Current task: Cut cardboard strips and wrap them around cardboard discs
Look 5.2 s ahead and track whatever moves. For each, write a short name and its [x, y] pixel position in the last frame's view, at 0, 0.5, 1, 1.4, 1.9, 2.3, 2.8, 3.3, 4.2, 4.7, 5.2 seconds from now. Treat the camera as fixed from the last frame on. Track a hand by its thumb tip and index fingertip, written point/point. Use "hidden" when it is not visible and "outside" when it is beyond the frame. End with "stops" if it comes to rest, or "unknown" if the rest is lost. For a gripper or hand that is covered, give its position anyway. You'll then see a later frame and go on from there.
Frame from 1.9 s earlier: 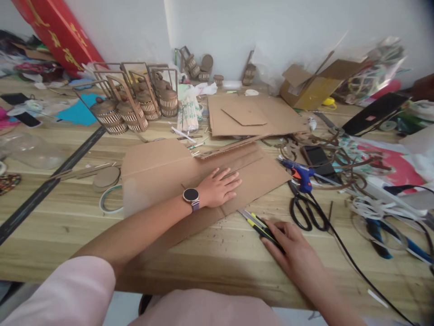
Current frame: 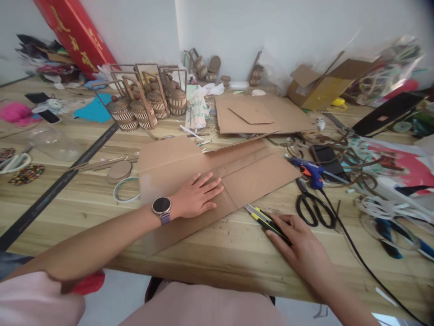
yellow and black utility knife: [267, 222] [267, 228] [263, 234] [258, 233] [267, 229] [274, 222] [268, 230] [267, 235] [230, 253] [214, 267] [202, 269]
right hand: [269, 230]/[265, 214] [269, 236]/[264, 220] [265, 242]/[261, 224] [262, 243]/[258, 226] [270, 240]/[266, 221] [278, 233]/[272, 212] [269, 238]/[264, 219] [271, 242]/[265, 224] [235, 265]/[232, 242] [218, 274]/[214, 250] [210, 279]/[207, 256]

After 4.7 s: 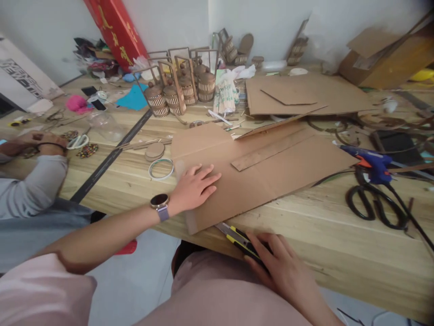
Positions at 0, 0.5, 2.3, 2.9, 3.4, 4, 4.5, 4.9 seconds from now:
large flattened cardboard sheet: [244, 169] [245, 166] [245, 168] [242, 165] [244, 152] [309, 76] [296, 88] [298, 88]
yellow and black utility knife: [244, 244] [231, 244] [352, 216] [362, 218] stops
long narrow cardboard strip: hidden hidden hidden hidden hidden [274, 202] [267, 204] [260, 193]
left hand: [213, 185]/[219, 175] [209, 182]/[219, 175] [187, 184]/[183, 181] [190, 178]/[184, 175] [176, 162]/[173, 152] [237, 86]/[237, 85] [239, 104]/[238, 105] [248, 212]/[245, 212]
right hand: [247, 253]/[243, 231] [239, 255]/[236, 235] [333, 221]/[333, 202] [328, 172]/[316, 180] [360, 150]/[363, 159] unknown

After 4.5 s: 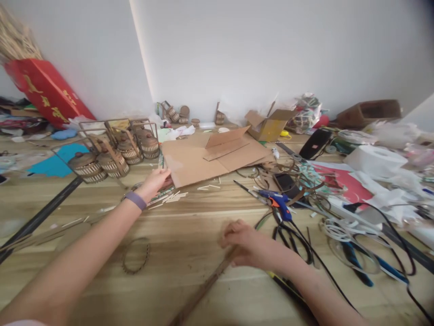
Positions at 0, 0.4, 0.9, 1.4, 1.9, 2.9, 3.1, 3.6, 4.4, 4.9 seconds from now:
long narrow cardboard strip: [214, 277] [207, 262] [202, 225] [183, 214] [183, 209] [184, 204] [184, 199] [188, 191] [196, 205] [196, 206]
left hand: [175, 170]/[175, 170] [190, 308]/[190, 305] [162, 325]/outside unknown
right hand: [232, 266]/[222, 251] [211, 260]/[211, 260] [214, 206]/[206, 201] [199, 270]/[197, 271] [204, 276]/[197, 276] [199, 274]/[203, 284] [200, 273]/[204, 283] [205, 278]/[206, 287] [204, 280]/[210, 293] [202, 283]/[208, 296]

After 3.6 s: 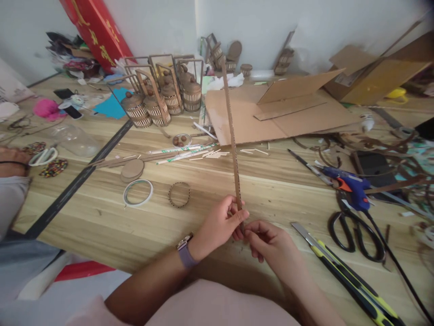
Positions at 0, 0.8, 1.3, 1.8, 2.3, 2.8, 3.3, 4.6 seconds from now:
long narrow cardboard strip: [233, 149] [241, 166] [240, 166] [240, 169] [238, 172] [239, 172] [242, 174] [248, 181]
left hand: [251, 209]/[245, 208] [238, 237]/[237, 244] [236, 239]/[235, 246] [232, 242]/[231, 248] [239, 243]/[239, 250] [241, 246]/[241, 252] [246, 233]/[244, 244] [253, 248]/[248, 241]
right hand: [244, 232]/[243, 239] [244, 234]/[249, 245] [242, 235]/[247, 247] [243, 239]/[248, 250] [247, 247]/[248, 246] [249, 244]/[248, 248] [249, 245]/[247, 251] [247, 255]/[246, 262]

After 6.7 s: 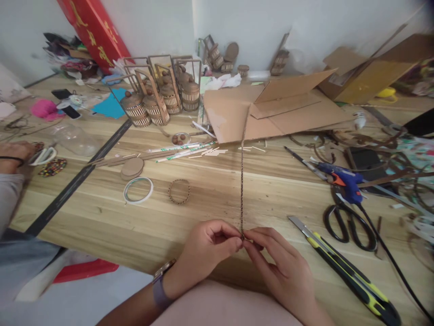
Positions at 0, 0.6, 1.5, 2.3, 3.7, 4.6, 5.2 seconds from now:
right hand: [248, 241]/[241, 236] [250, 241]/[238, 237] [250, 241]/[240, 235] [249, 240]/[239, 236] [248, 238]/[238, 246] [247, 238]/[243, 248] [248, 235]/[240, 244]

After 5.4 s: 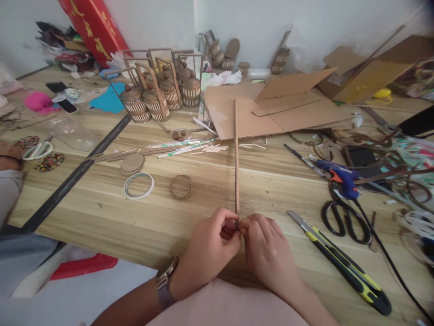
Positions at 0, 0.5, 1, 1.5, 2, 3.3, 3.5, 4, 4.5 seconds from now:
long narrow cardboard strip: [237, 163] [238, 161] [238, 164] [241, 167] [243, 163] [246, 165] stops
left hand: [238, 234]/[240, 225] [232, 227]/[238, 213] [231, 231]/[243, 220] [235, 238]/[242, 224] [235, 230]/[239, 238] [242, 232]/[244, 241] [243, 233]/[244, 244] [247, 234]/[245, 241] [241, 228]/[242, 245]
right hand: [248, 228]/[240, 235] [244, 224]/[237, 228] [244, 229]/[238, 228] [251, 232]/[246, 234] [246, 233]/[239, 234] [249, 232]/[243, 229] [252, 230]/[247, 232] [255, 226]/[250, 229] [253, 229]/[246, 229]

